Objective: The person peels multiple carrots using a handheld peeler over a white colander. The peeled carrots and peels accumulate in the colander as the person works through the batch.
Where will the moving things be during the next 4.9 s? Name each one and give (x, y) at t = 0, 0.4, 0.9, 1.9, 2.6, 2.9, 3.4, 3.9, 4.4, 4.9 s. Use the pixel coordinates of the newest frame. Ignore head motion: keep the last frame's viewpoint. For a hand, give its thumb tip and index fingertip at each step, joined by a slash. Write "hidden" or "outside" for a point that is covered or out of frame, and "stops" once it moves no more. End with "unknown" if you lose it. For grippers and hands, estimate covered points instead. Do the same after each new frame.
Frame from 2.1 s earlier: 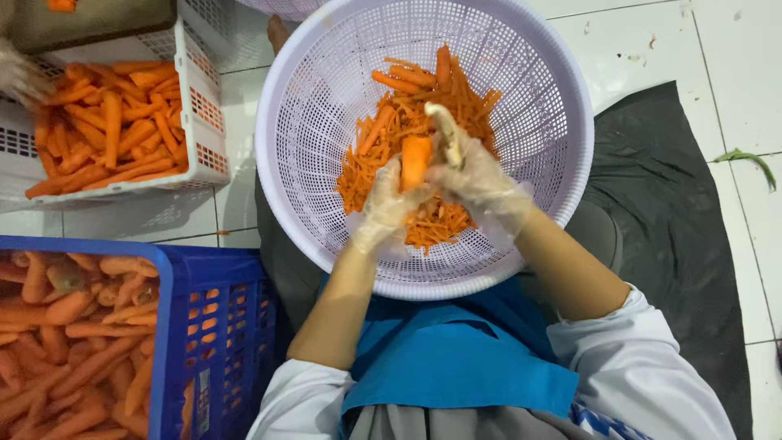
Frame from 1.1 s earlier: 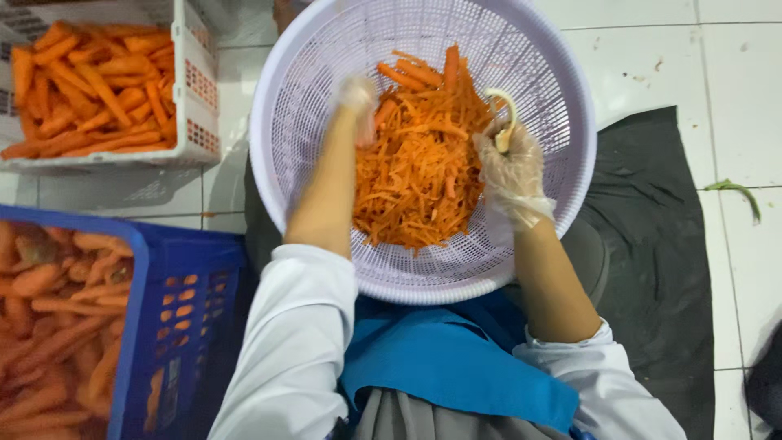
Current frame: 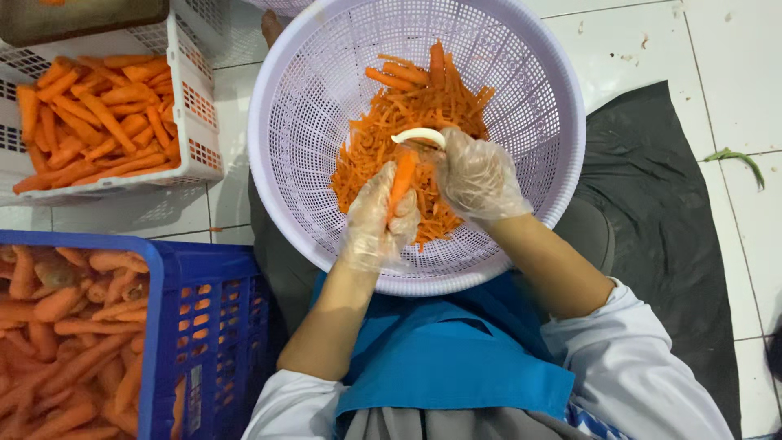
white handheld peeler: (422, 137) (429, 120) (430, 107) (412, 129) (409, 140) (410, 155) (416, 150) (418, 140) (424, 125) (431, 114)
long tapered carrot: (401, 181) (403, 177) (405, 188) (387, 188) (401, 199) (396, 204) (401, 203) (401, 202) (405, 198) (403, 196)
left hand: (386, 162)/(404, 172) (385, 173)/(418, 177) (388, 182)/(425, 177) (372, 175)/(404, 171) (378, 171)/(401, 204) (375, 173)/(398, 211) (377, 170)/(403, 181) (373, 173)/(398, 185) (376, 169)/(406, 172) (377, 168)/(408, 166)
right hand: (438, 156)/(443, 142) (445, 135)/(462, 146) (445, 119)/(450, 123) (431, 142)/(440, 143) (427, 142)/(437, 141) (424, 160)/(434, 165) (428, 155)/(431, 154) (438, 152)/(446, 150) (444, 147)/(448, 146) (442, 137)/(446, 147)

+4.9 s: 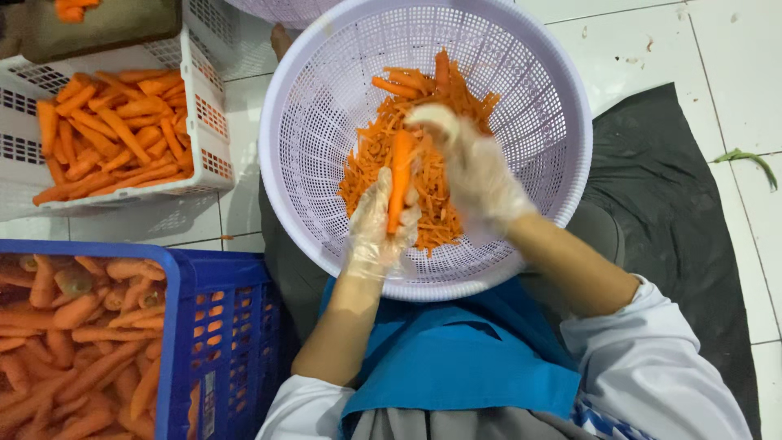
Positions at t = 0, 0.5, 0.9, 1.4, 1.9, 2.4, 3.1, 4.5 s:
white handheld peeler: (434, 117) (408, 144) (415, 137) (482, 119) (404, 171) (408, 178) (429, 109) (462, 87)
long tapered carrot: (398, 181) (397, 186) (402, 181) (402, 148) (410, 174) (408, 181) (404, 176) (390, 169)
left hand: (381, 172)/(412, 169) (378, 173)/(403, 173) (382, 177)/(414, 176) (360, 156)/(392, 150) (391, 171)/(416, 175) (389, 176)/(416, 177) (384, 175)/(421, 173) (374, 169)/(407, 157)
right hand: (445, 140)/(449, 150) (419, 159)/(435, 151) (435, 150)/(456, 157) (447, 146)/(441, 150) (430, 174)/(426, 174) (422, 179)/(424, 156) (453, 130)/(459, 138) (466, 107)/(466, 107)

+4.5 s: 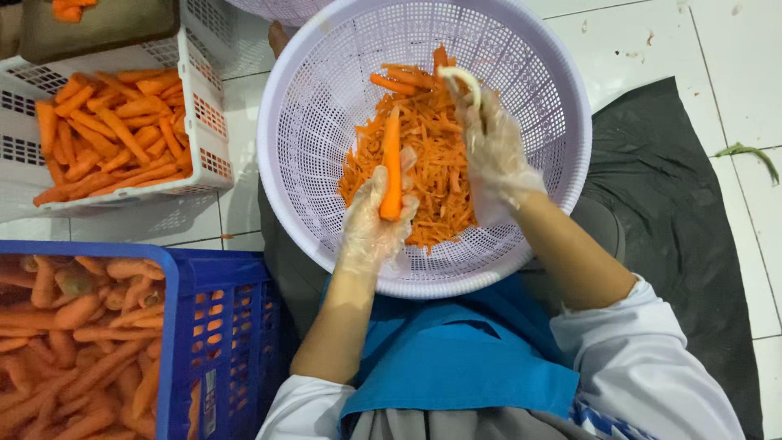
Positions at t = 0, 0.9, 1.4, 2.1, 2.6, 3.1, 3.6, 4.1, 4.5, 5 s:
white handheld peeler: (463, 83) (466, 92) (484, 103) (459, 195) (481, 175) (439, 186) (450, 177) (449, 171) (445, 172) (406, 170)
pale lavender colander: (424, 137) (424, 137) (424, 137) (398, 153) (442, 116) (422, 105) (482, 92) (491, 78) (480, 85) (430, 85)
long tapered carrot: (391, 166) (413, 186) hidden hidden hidden hidden hidden hidden hidden hidden
left hand: (374, 166)/(408, 154) (412, 209)/(406, 179) (285, 60)/(266, 42) (401, 242)/(388, 223) (409, 213)/(391, 186) (322, 205)/(296, 193) (359, 230)/(349, 225) (382, 228)/(360, 228) (471, 276)/(441, 243) (335, 242)/(321, 244)
right hand: (467, 103)/(468, 104) (448, 125)/(449, 132) (475, 132)/(474, 136) (472, 207)/(479, 198) (502, 194)/(499, 186) (459, 184)/(464, 185) (471, 179)/(472, 181) (470, 171)/(469, 177) (469, 170)/(467, 173) (430, 178)/(431, 180)

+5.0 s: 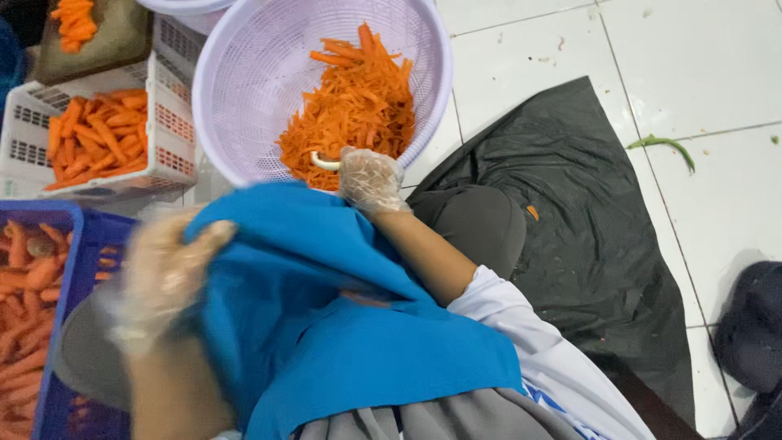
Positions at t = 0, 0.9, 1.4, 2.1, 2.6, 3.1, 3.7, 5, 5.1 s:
white handheld peeler: (325, 161) (283, 203) (309, 240) (344, 67) (307, 119) (316, 105) (343, 66) (282, 128) (300, 115)
pale lavender colander: (321, 83) (269, 82) (263, 101) (305, 91) stops
short tapered carrot: hidden hidden hidden (323, 111) (310, 147) (301, 141) (318, 129) (300, 129) (301, 132)
left hand: (231, 229)/(228, 232) (224, 126)/(227, 132) (332, 119)/(337, 112) (318, 127)/(333, 129) (292, 145)/(317, 149) (279, 141)/(304, 131) (297, 141)/(323, 140) (288, 126)/(310, 128) (287, 127)/(310, 131)
right hand: (348, 168)/(351, 169) (305, 190)/(312, 190) (310, 225)/(325, 222) (323, 100)/(327, 106) (318, 124)/(332, 129) (325, 113)/(335, 121) (344, 80)/(354, 85) (286, 119)/(303, 117) (306, 106)/(325, 114)

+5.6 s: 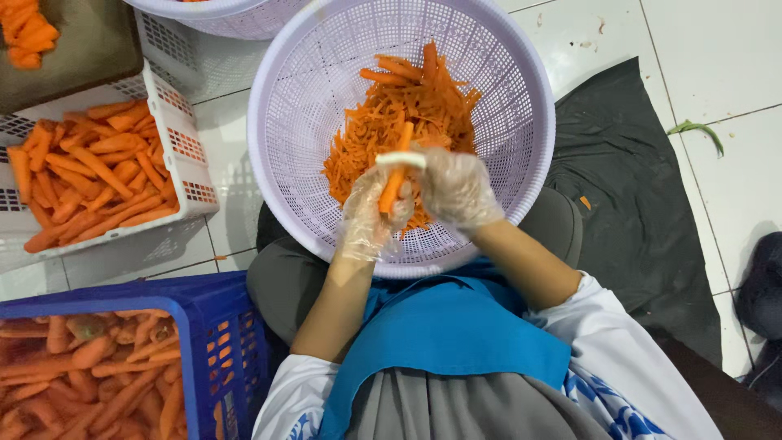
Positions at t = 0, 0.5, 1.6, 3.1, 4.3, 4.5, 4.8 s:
white handheld peeler: (402, 160) (478, 116) (497, 81) (407, 129) (403, 157) (448, 92) (406, 159)
short tapered carrot: (397, 171) (402, 132) hidden (398, 160) (402, 174) stops
left hand: (381, 167)/(403, 161) (378, 135)/(404, 136) (372, 95)/(377, 95) (385, 161)/(396, 167) (390, 173)/(400, 184) (388, 172)/(400, 191) (389, 167)/(399, 182)
right hand: (416, 155)/(408, 145) (435, 141)/(432, 146) (486, 106)/(478, 121) (420, 142)/(426, 135) (413, 154)/(429, 158) (452, 116)/(457, 132) (417, 159)/(426, 154)

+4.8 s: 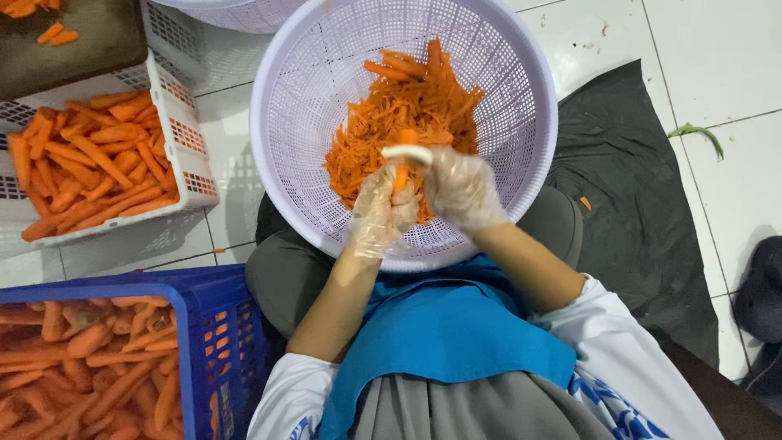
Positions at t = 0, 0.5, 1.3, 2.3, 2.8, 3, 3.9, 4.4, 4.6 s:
white handheld peeler: (408, 154) (399, 169) (448, 98) (400, 159) (452, 102) (400, 171) (475, 121) (463, 130) (456, 128)
short tapered carrot: (403, 165) (405, 158) (404, 161) (403, 163) (397, 158) (408, 160) (27, 108) hidden hidden
left hand: (391, 162)/(400, 177) (391, 167)/(407, 173) (389, 170)/(413, 181) (388, 170)/(400, 179) (384, 164)/(412, 162) (392, 166)/(405, 173) (99, 93)/(91, 87) (401, 81)/(400, 76) (400, 85)/(391, 60)
right hand: (420, 154)/(428, 150) (422, 162)/(429, 162) (452, 120)/(461, 127) (422, 154)/(423, 155) (459, 119)/(450, 129) (419, 162)/(431, 158) (467, 141)/(465, 150) (463, 148)/(464, 152) (459, 145)/(463, 146)

